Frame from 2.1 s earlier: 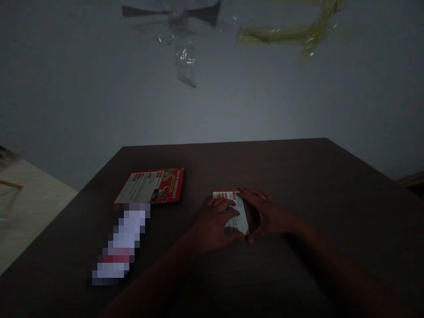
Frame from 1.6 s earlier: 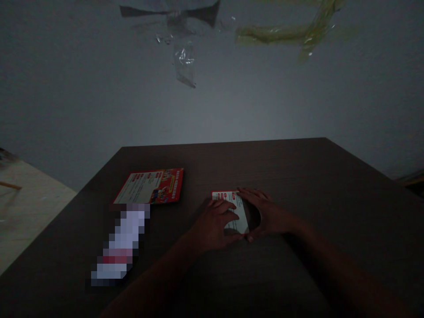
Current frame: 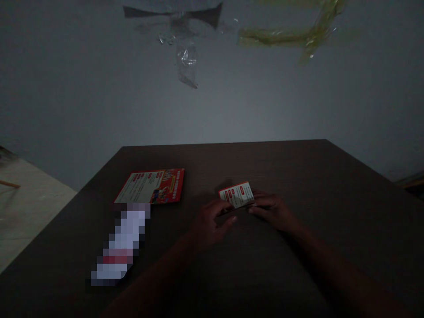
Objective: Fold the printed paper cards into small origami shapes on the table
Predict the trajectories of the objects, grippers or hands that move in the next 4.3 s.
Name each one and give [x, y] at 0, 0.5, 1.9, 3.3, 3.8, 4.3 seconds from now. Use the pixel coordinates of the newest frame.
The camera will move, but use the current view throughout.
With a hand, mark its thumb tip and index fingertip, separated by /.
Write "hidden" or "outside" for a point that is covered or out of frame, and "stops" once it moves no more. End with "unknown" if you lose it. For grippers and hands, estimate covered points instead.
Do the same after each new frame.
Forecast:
red and white printed paper card: [237, 195] [242, 190] hidden [234, 222] stops
left hand: [235, 220]/[235, 210] [229, 207]/[229, 204] [212, 192]/[217, 203] [232, 207]/[231, 208] [229, 203]/[230, 205] [228, 202]/[230, 205]
right hand: [249, 212]/[241, 206] [254, 202]/[248, 200] unknown

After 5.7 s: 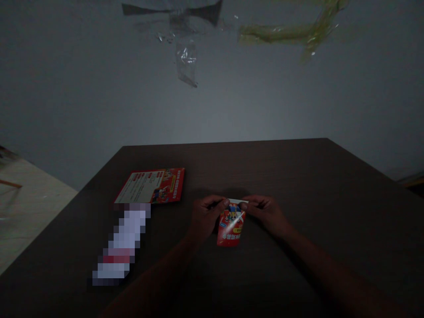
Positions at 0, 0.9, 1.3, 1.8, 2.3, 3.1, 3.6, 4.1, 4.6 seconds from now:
red and white printed paper card: [232, 223] [232, 222] [232, 222] [228, 218] [231, 221] [230, 235] [229, 235] [228, 229] [227, 224]
left hand: [228, 202]/[229, 203] [228, 199]/[228, 201] [227, 199]/[227, 201] [221, 196]/[220, 198] [224, 198]/[224, 202] [236, 207]/[237, 211] [235, 205]/[235, 210] [232, 201]/[231, 206] [227, 195]/[225, 201]
right hand: [242, 207]/[238, 203] [243, 205]/[238, 204] [243, 203]/[238, 203] [245, 202]/[242, 203] [243, 203]/[242, 206] [235, 211]/[237, 218] [234, 212]/[236, 218] [234, 213]/[237, 220] [236, 217]/[238, 223]

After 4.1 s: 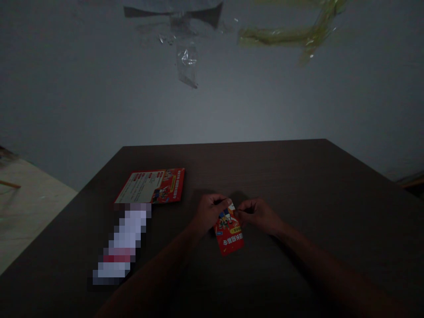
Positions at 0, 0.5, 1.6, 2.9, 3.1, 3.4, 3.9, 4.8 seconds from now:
red and white printed paper card: [228, 229] [227, 223] [229, 214] [236, 220] [235, 220] [234, 218] [235, 210] [231, 200]
left hand: [232, 201]/[231, 206] [227, 195]/[225, 201] [219, 195]/[219, 200] [223, 208]/[221, 212] [220, 216]/[224, 209] [229, 228]/[234, 212] [229, 212]/[230, 210] [223, 200]/[220, 203]
right hand: [234, 212]/[237, 220] [235, 216]/[238, 223] [246, 207]/[253, 218] [237, 236]/[230, 210] [236, 235]/[230, 211] [235, 231]/[232, 211] [244, 211]/[242, 200] [236, 227]/[231, 220]

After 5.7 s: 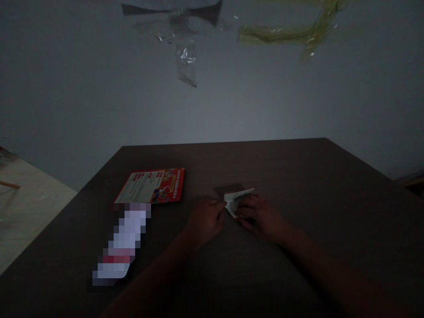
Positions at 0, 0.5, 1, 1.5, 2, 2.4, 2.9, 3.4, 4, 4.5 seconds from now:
red and white printed paper card: [236, 201] [236, 195] [237, 194] stops
left hand: [222, 212]/[228, 207] [221, 210]/[227, 205] [223, 209]/[228, 204] [238, 223]/[242, 207] [238, 222]/[237, 205] [237, 222]/[235, 205] stops
right hand: [240, 222]/[236, 218] [242, 214]/[238, 214] [242, 203]/[240, 208] [241, 199]/[241, 206] [243, 199]/[244, 205] stops

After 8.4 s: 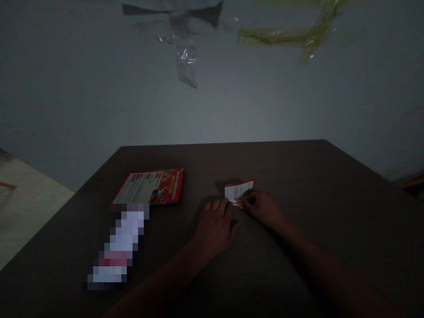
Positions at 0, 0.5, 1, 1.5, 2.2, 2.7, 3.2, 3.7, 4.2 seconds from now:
left hand: [239, 223]/[235, 206] [238, 222]/[235, 207] [239, 224]/[238, 208] [240, 225]/[236, 207] [239, 223]/[235, 207] [240, 222]/[234, 207] [240, 222]/[235, 206] [240, 227]/[238, 208] [243, 231]/[242, 209]
right hand: [243, 199]/[246, 207] [243, 199]/[247, 207] [243, 199]/[246, 208] [239, 202]/[247, 208] [241, 205]/[249, 209] [245, 208]/[251, 210] [251, 213]/[255, 213] [256, 214]/[258, 214] [254, 209]/[251, 208]

